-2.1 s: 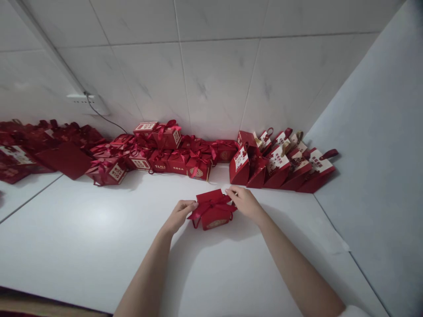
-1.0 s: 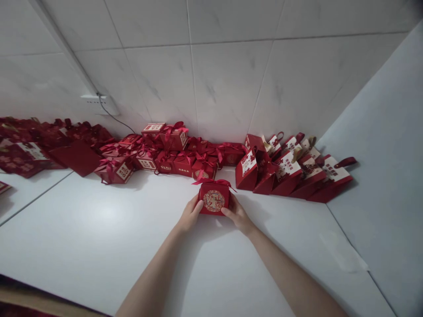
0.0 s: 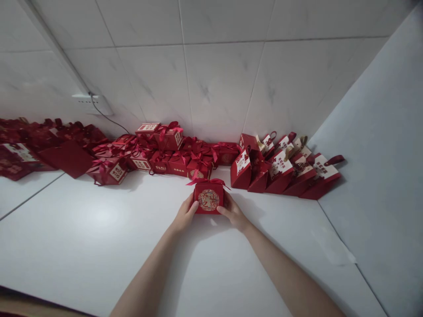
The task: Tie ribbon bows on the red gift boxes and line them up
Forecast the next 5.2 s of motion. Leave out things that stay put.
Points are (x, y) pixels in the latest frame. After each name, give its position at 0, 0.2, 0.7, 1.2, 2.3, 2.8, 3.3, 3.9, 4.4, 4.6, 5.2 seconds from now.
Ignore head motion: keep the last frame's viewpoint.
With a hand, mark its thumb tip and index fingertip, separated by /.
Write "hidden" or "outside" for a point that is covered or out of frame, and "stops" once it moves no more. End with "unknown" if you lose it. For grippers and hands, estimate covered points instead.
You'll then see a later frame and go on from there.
left hand: (199, 200)/(201, 189) (194, 205)/(200, 187) (210, 212)/(209, 192) (197, 198)/(201, 191) (197, 200)/(199, 191) (197, 200)/(199, 193) (196, 199)/(199, 191) (196, 199)/(199, 191) (197, 199)/(199, 192) (197, 199)/(199, 191) (204, 203)/(197, 189)
right hand: (218, 206)/(216, 188) (226, 198)/(218, 190) (229, 191)/(218, 187) (229, 196)/(222, 190) (215, 219)/(219, 187) (214, 217)/(218, 186) (215, 216)/(218, 185) (215, 216)/(218, 186) (214, 216)/(218, 185) (215, 216)/(218, 186) (214, 209)/(232, 182)

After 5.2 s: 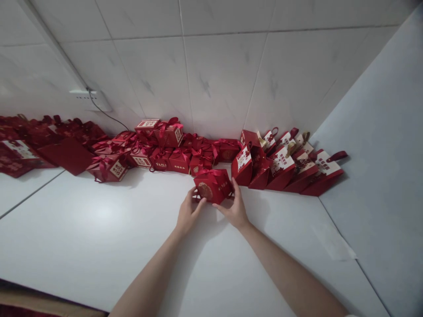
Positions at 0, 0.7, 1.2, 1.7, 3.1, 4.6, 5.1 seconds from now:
red gift box with ribbon bow and gold emblem: (212, 187) (211, 191) (207, 195) (207, 194) (202, 192) stops
left hand: (204, 199)/(197, 185) (199, 198)/(201, 187) (200, 197)/(203, 188) (199, 196)/(202, 188) (187, 194)/(196, 212) stops
right hand: (214, 206)/(233, 179) (223, 197)/(222, 180) (221, 200)/(221, 182) (221, 199)/(221, 182) (219, 203)/(215, 190) stops

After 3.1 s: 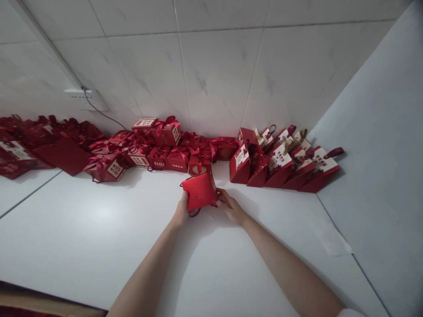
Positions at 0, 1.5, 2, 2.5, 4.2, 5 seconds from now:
red gift box with ribbon bow and gold emblem: (200, 191) (200, 192) (200, 192) (200, 191) (214, 200) (210, 195)
right hand: (217, 202)/(213, 189) (217, 200)/(214, 190) (217, 200)/(214, 190) (217, 199)/(214, 190) (232, 189)/(219, 183) (234, 188)/(223, 183)

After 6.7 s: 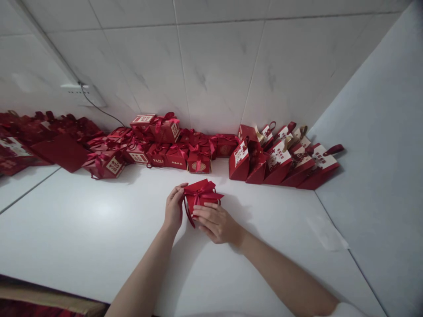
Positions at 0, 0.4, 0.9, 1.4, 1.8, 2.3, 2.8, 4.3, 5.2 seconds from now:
red gift box with ribbon bow and gold emblem: (202, 198) (197, 202) (197, 203) (196, 204) stops
left hand: (184, 189)/(184, 194) (181, 188)/(180, 185) (194, 195)/(190, 196) (194, 196)/(193, 197) (195, 197)/(194, 198) (196, 197)/(193, 196) (185, 193)/(183, 195) (186, 197)/(188, 191) (197, 204)/(201, 200)
right hand: (202, 226)/(193, 218) (203, 232)/(192, 222) (210, 215)/(205, 204) (217, 206)/(209, 203) (208, 217)/(202, 218) (201, 228)/(199, 233) (205, 226)/(212, 202) (228, 193)/(215, 196) (225, 197)/(211, 189)

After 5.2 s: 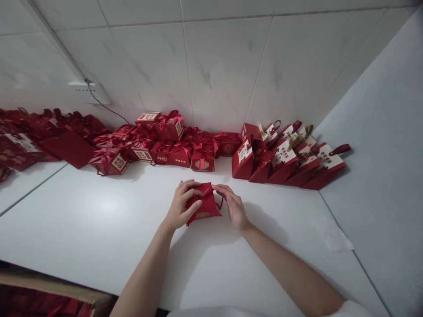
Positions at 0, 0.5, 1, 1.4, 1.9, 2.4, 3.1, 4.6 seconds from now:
red gift box with ribbon bow and gold emblem: (202, 203) (199, 202) (201, 201) (201, 201) (203, 198) (201, 200) (211, 188) (195, 181)
left hand: (201, 201)/(204, 197) (191, 191)/(188, 185) (192, 191)/(187, 196) (186, 186)/(192, 188) (190, 193)/(189, 186) (198, 203)/(194, 179) (196, 189)/(201, 187) (179, 183)/(195, 181)
right hand: (229, 195)/(214, 187) (221, 200)/(216, 189) (212, 203)/(205, 191) (215, 207)/(220, 180) (208, 214)/(221, 176) (212, 212)/(215, 184) (225, 189)/(215, 183) (224, 192)/(212, 186)

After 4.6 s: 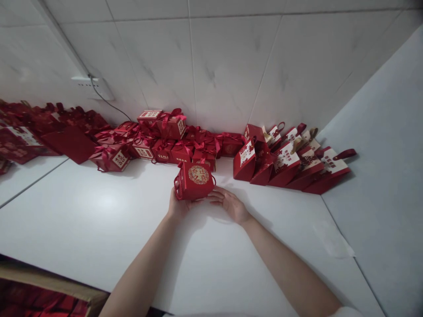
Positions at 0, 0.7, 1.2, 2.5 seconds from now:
red gift box with ribbon bow and gold emblem: (196, 180) (172, 173) (177, 172) (215, 198)
left hand: (180, 182)/(195, 180) (163, 182)/(184, 176) (170, 182)/(188, 175) (208, 211)/(202, 184)
right hand: (225, 193)/(212, 186) (222, 194)/(212, 193) (220, 195)/(211, 193) (226, 186)/(219, 181)

